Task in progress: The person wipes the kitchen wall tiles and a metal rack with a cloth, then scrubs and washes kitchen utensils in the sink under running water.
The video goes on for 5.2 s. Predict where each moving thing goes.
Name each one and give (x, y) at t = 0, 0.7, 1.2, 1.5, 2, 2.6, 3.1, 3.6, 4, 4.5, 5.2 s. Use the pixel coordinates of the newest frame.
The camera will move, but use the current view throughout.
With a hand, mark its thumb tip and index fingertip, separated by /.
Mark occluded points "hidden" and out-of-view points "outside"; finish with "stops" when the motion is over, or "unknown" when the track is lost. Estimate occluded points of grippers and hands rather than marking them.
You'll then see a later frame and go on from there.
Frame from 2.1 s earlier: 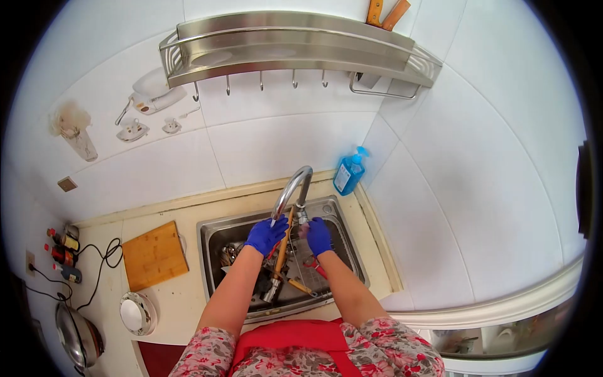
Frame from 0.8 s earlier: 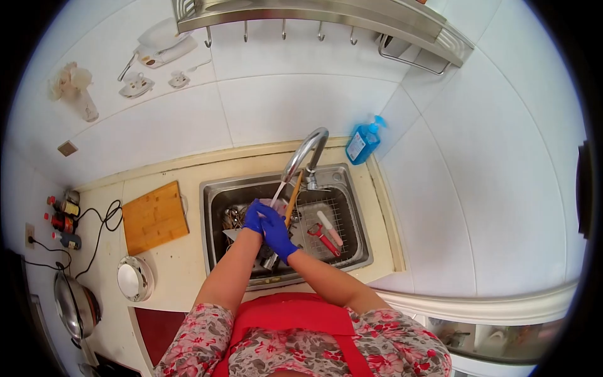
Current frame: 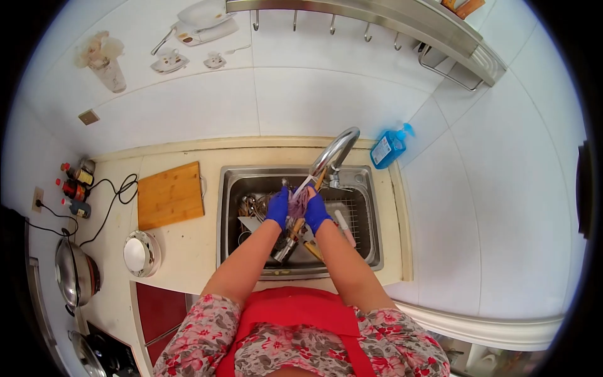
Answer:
pink-purple cloth: (299, 202) (291, 191) (294, 204) (294, 202) (289, 192) (291, 212) (293, 212) (283, 199) (281, 197) (292, 205) (312, 221)
left hand: (288, 193)/(290, 195) (291, 192)/(292, 191) (284, 192)/(285, 191) (286, 192)/(288, 186) (286, 194)/(292, 196) (296, 205)/(304, 210) (294, 205)/(298, 207) (286, 190)/(287, 192) (285, 197)/(283, 197) (293, 208)/(294, 210) (294, 213)/(297, 215)
right hand: (304, 187)/(298, 192) (291, 196)/(292, 189) (302, 191)/(295, 191) (302, 198)/(294, 195) (289, 196)/(292, 187) (292, 204)/(292, 201) (296, 214)/(294, 205) (313, 188)/(311, 185) (334, 183)/(335, 184) (338, 189)/(338, 184) (295, 211)/(294, 213)

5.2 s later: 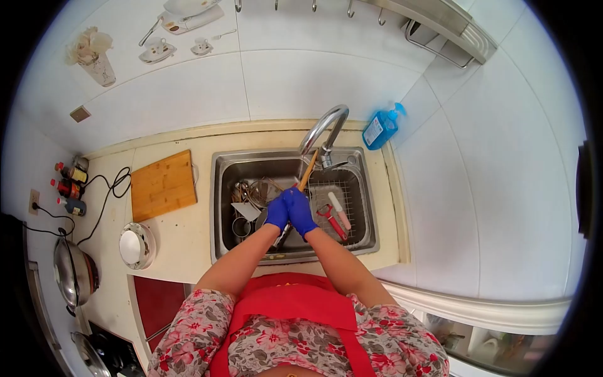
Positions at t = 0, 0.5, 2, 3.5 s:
pink-purple cloth: (305, 203) (320, 214) hidden (327, 210)
long wooden rolling pin: (303, 182) (303, 182) (303, 182) (255, 204)
left hand: (286, 195)/(289, 197) (293, 191)/(291, 190) (273, 187)/(271, 187) (256, 196)/(260, 207)
right hand: (286, 192)/(286, 195) (322, 200)/(322, 198) (307, 168)/(310, 168) (282, 221)/(279, 217)

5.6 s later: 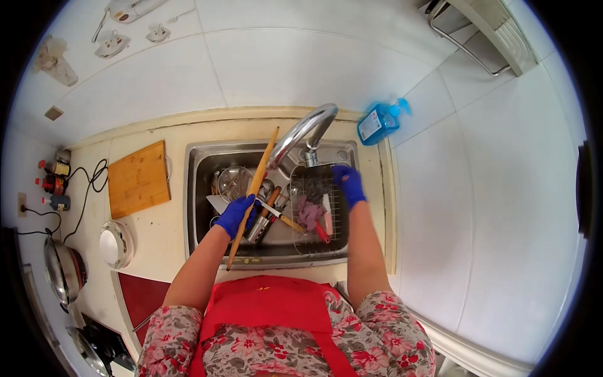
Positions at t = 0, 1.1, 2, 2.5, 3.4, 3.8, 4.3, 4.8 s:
long wooden rolling pin: (254, 193) (252, 200) (250, 203) (247, 202) (240, 217) (240, 215) stops
steel wool scrubber: (315, 188) (288, 200) (259, 194) (250, 197) (277, 181) (313, 175) (315, 174) (254, 193)
left hand: (253, 195)/(257, 204) (258, 214)/(254, 208) (240, 228)/(238, 208) (231, 233)/(230, 214) (222, 240)/(223, 242) (228, 235)/(227, 233) (226, 234)/(226, 231) (236, 230)/(231, 224)
right hand: (338, 176)/(335, 168) (294, 202)/(297, 191) (252, 189)/(257, 188) (245, 194)/(252, 192) (276, 169)/(282, 168) (318, 166)/(320, 170) (319, 162)/(320, 167) (244, 192)/(245, 192)

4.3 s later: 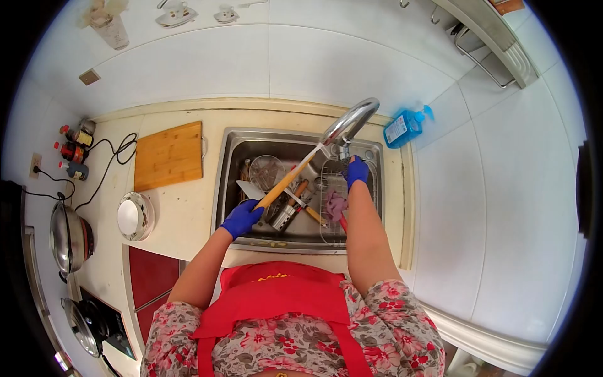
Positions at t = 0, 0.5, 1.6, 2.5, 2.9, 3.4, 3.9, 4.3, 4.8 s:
long wooden rolling pin: (275, 192) (276, 191) (275, 197) (284, 198) (288, 198) (286, 189) (283, 196) (279, 198) (277, 200)
steel wool scrubber: (346, 167) (292, 176) (320, 157) (313, 196) (275, 203) (286, 188) (318, 152) (309, 158) (307, 168)
left hand: (263, 209)/(262, 208) (273, 206)/(268, 201) (257, 219)/(257, 202) (282, 189)/(278, 185) (276, 194)/(286, 202) (284, 202)/(284, 196) (273, 215)/(271, 217) (269, 212)/(264, 226) (267, 213)/(258, 222)
right hand: (351, 157)/(351, 162) (282, 174)/(282, 175) (309, 158)/(308, 159) (316, 196)/(322, 183) (281, 226)/(272, 221) (279, 190)/(282, 180) (307, 154)/(307, 154) (302, 162)/(303, 160) (311, 157)/(307, 160)

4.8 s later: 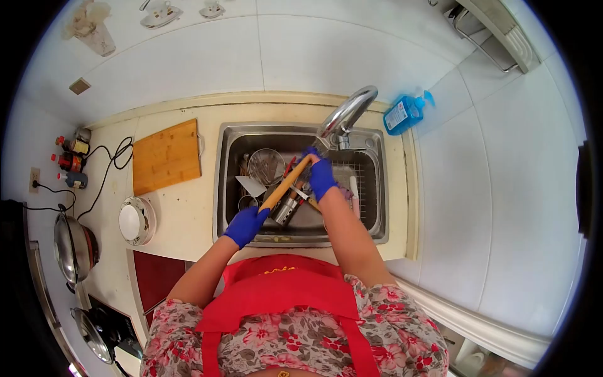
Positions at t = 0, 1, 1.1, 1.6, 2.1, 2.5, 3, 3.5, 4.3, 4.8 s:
steel wool scrubber: (306, 160) (317, 150) (314, 149) (317, 152) (326, 157) hidden hidden hidden (337, 156) (298, 156)
left hand: (267, 210)/(260, 219) (276, 219)/(271, 230) (275, 216)/(271, 228) (276, 218)/(272, 231) (273, 217)/(266, 232) (277, 201)/(277, 222) (277, 197)/(277, 217) (277, 197)/(277, 217) (277, 196)/(278, 214) (276, 205)/(266, 203)
right hand: (310, 149)/(305, 152) (319, 150)/(323, 143) (316, 152)/(323, 143) (316, 151)/(319, 147) (326, 151)/(327, 148) (356, 152)/(356, 150) (354, 153)/(355, 150) (351, 150)/(354, 148) (334, 154)/(344, 148) (295, 150)/(296, 152)

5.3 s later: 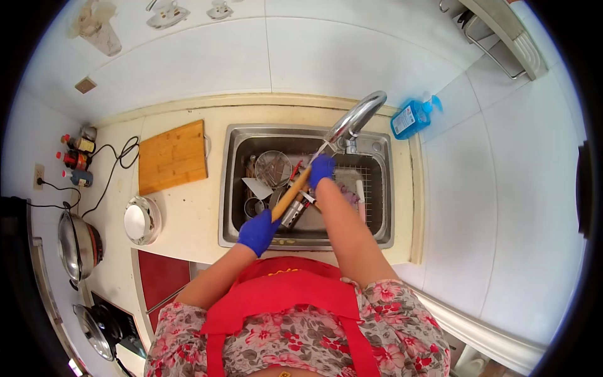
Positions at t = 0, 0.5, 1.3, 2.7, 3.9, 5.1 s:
long wooden rolling pin: (286, 200) (282, 195) (344, 166) (306, 166) (275, 166) (337, 163)
steel wool scrubber: (314, 162) (323, 159) (370, 187) (334, 174) (315, 177) (335, 165)
left hand: (278, 222)/(269, 220) (267, 217)/(258, 214) (284, 165)/(282, 160) (273, 176)/(265, 173) (282, 168)/(284, 159) (275, 172)/(273, 169)
right hand: (308, 156)/(308, 157) (321, 146)/(318, 150) (377, 169)/(380, 161) (353, 155)/(348, 153) (318, 159)/(312, 157) (338, 163)/(339, 154)

